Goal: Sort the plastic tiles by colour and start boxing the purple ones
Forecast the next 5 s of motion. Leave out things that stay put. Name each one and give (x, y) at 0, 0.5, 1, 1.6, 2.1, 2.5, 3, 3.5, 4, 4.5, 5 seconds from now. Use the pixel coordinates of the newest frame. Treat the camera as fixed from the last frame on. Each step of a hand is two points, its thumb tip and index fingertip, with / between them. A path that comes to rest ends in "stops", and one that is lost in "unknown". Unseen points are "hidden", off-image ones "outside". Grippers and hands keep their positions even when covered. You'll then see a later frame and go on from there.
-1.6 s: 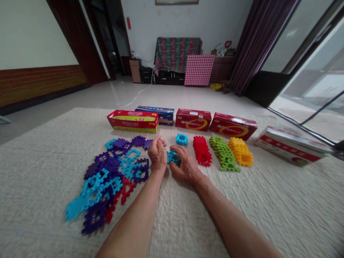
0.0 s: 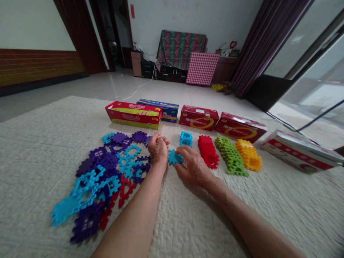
light blue solid square tile: (175, 156) (185, 144) (185, 143) (185, 143) (185, 143) (185, 143) (185, 143) hidden hidden hidden hidden
light blue cut-out square tile: (108, 138) (108, 138) (108, 138) (109, 135) (111, 134) (125, 125) (164, 137) (164, 136) (174, 139) (183, 145) (183, 148)
light blue round-hole tile: (132, 152) (132, 152) (132, 152) (132, 152) (132, 150) (154, 145) (178, 162) (183, 146) (182, 147) hidden hidden
left hand: (162, 140)/(161, 132) (162, 140)/(162, 132) (162, 139)/(163, 131) (112, 128)/(115, 120) (106, 139)/(107, 131) (120, 126)/(123, 118) (161, 138)/(165, 131) (161, 137)/(162, 130) (172, 140)/(174, 135) (175, 140)/(176, 136) (170, 141)/(172, 136)
right hand: (179, 163)/(175, 154) (186, 151)/(184, 139) (177, 161)/(175, 162) (150, 160)/(147, 153) (135, 152)/(137, 145) (159, 145)/(156, 140) (177, 166)/(177, 153) (183, 152)/(181, 139) (182, 152)/(182, 138) (184, 153)/(185, 137) (186, 156)/(184, 138)

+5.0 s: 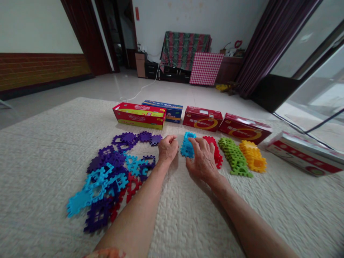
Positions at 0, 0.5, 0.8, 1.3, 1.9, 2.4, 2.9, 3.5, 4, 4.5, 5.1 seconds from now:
light blue window tile: hidden hidden hidden hidden (137, 169) (134, 167) (155, 169) (193, 168) (185, 173) (185, 173) (189, 154)
light blue triangular tile: hidden hidden hidden hidden (127, 154) (127, 150) (142, 149) (157, 156) stops
left hand: (175, 142)/(177, 137) (177, 144)/(181, 139) (171, 137)/(174, 132) (130, 148)/(136, 143) (113, 154)/(118, 149) (117, 154)/(121, 153) (136, 156)/(138, 153) (183, 163)/(185, 158) (174, 156)/(179, 152) (175, 156)/(179, 152) (146, 145)/(150, 139)
right hand: (190, 156)/(188, 139) (189, 155)/(188, 139) (182, 159)/(176, 149) (142, 179)/(138, 167) (147, 175)/(140, 165) (143, 174)/(137, 168) (163, 165)/(158, 160) (201, 165)/(195, 161) (195, 181)/(185, 164) (187, 183)/(180, 166) (189, 162)/(189, 149)

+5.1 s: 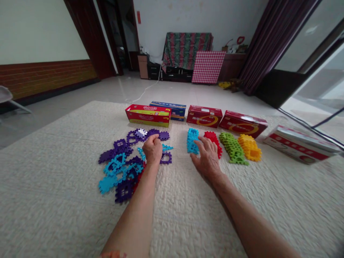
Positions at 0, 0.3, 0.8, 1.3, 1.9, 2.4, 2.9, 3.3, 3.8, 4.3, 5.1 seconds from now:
light blue open-frame tile: hidden hidden hidden (132, 165) (138, 160) (140, 154) (181, 165) (189, 165) (188, 164) stops
light blue solid square tile: (106, 184) (106, 184) (106, 184) hidden hidden (122, 174) (114, 180) (177, 182) (169, 185) stops
light blue arch-hole tile: (114, 166) (114, 166) (117, 163) (120, 160) (122, 158) (116, 160) (136, 153) (185, 168) (178, 177) (178, 177) hidden
light blue open-frame tile: hidden hidden hidden hidden hidden hidden hidden (118, 181) (122, 169) (138, 163) (172, 175)
left hand: (156, 140)/(159, 135) (157, 143)/(160, 139) (131, 153)/(134, 147) (124, 162)/(115, 156) (119, 161)/(120, 153) (112, 159)/(113, 154) (130, 150)/(132, 144) (180, 157)/(180, 153) (126, 169)/(123, 161) (135, 168)/(137, 159) (164, 148)/(166, 145)
right hand: (193, 153)/(193, 142) (190, 157)/(185, 153) (169, 168)/(163, 165) (139, 170)/(143, 170) (138, 170)/(139, 170) (144, 155)/(146, 157) (185, 161)/(185, 163) (198, 164)/(197, 161) (188, 171)/(189, 163) (182, 175)/(183, 164) (172, 194)/(170, 173)

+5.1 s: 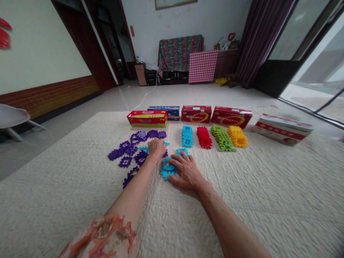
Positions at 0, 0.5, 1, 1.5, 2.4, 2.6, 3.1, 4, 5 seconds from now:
light blue triangular tile: (166, 144) (170, 153) (170, 153) (170, 153) (170, 153) (170, 153) hidden hidden hidden
light blue triangular tile: (144, 150) (144, 147) (144, 144) (139, 148) (139, 147) (138, 147) (141, 145) (169, 154) hidden
light blue open-frame tile: (169, 165) (178, 164) stops
red triangular tile: (144, 171) (144, 171) (144, 171) (144, 171) (141, 173) (139, 170) (151, 158) (197, 154) (198, 158)
left hand: (162, 144)/(164, 142) (154, 146)/(154, 143) (146, 146)/(145, 142) (141, 148)/(140, 145) (141, 148)/(140, 144) (140, 147)/(140, 144) (144, 145)/(144, 142) (166, 152)/(167, 154) (185, 165)/(187, 164)
right hand: (169, 178)/(167, 162) (177, 165)/(176, 161) (174, 166)/(172, 161) (145, 172)/(141, 168) (143, 174)/(145, 170) (142, 170)/(145, 170) (153, 157)/(151, 157) (196, 155)/(196, 157) (202, 162)/(194, 157)

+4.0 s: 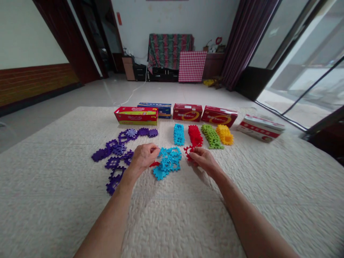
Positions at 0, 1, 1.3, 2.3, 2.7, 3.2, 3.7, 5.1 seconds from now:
red triangular tile: (190, 152) (190, 157) (196, 149) (195, 144) (195, 144) (197, 143) (200, 144) (200, 144)
red triangular tile: (154, 164) (154, 164) (154, 164) (154, 164) (151, 159) (150, 155) (178, 149) (188, 152)
left hand: (158, 151)/(159, 153) (178, 163)/(179, 163) (182, 152)/(186, 151) (146, 155)/(145, 158) (147, 159)/(144, 164) (142, 157)/(139, 161) (170, 150)/(169, 151) (152, 138)/(151, 139)
right hand: (189, 153)/(188, 155) (194, 160)/(186, 155) (198, 151)/(195, 145) (194, 146)/(195, 138) (194, 147)/(193, 139) (193, 147)/(191, 140) (180, 160)/(176, 150) (191, 156)/(185, 152)

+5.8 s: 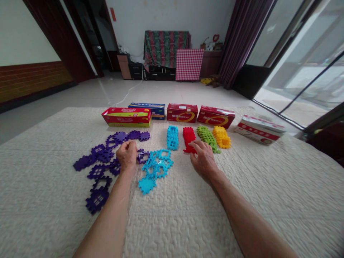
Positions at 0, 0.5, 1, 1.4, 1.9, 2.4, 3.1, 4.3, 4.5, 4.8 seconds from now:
light blue open-frame tile: (164, 155) (164, 155) (164, 155) (164, 155) (164, 155) (164, 155) (164, 155) (152, 155) (168, 148) (169, 146)
light blue cut-out tile: hidden (160, 164) (160, 164) (156, 166) (167, 167) (168, 163) (171, 146) (171, 140) hidden hidden
left hand: (135, 142)/(135, 142) (137, 145)/(139, 142) (145, 150)/(148, 151) (154, 152)/(157, 151) (144, 155)/(151, 154) (147, 154)/(152, 153) (147, 153)/(153, 152) (142, 154)/(148, 148) stops
right hand: (193, 153)/(188, 145) (181, 160)/(174, 152) (167, 172)/(161, 161) (169, 176)/(157, 169) (174, 175)/(163, 165) (174, 168)/(164, 157) (173, 152)/(172, 143) (159, 160)/(153, 151) (172, 154)/(170, 141) (173, 152)/(171, 140)

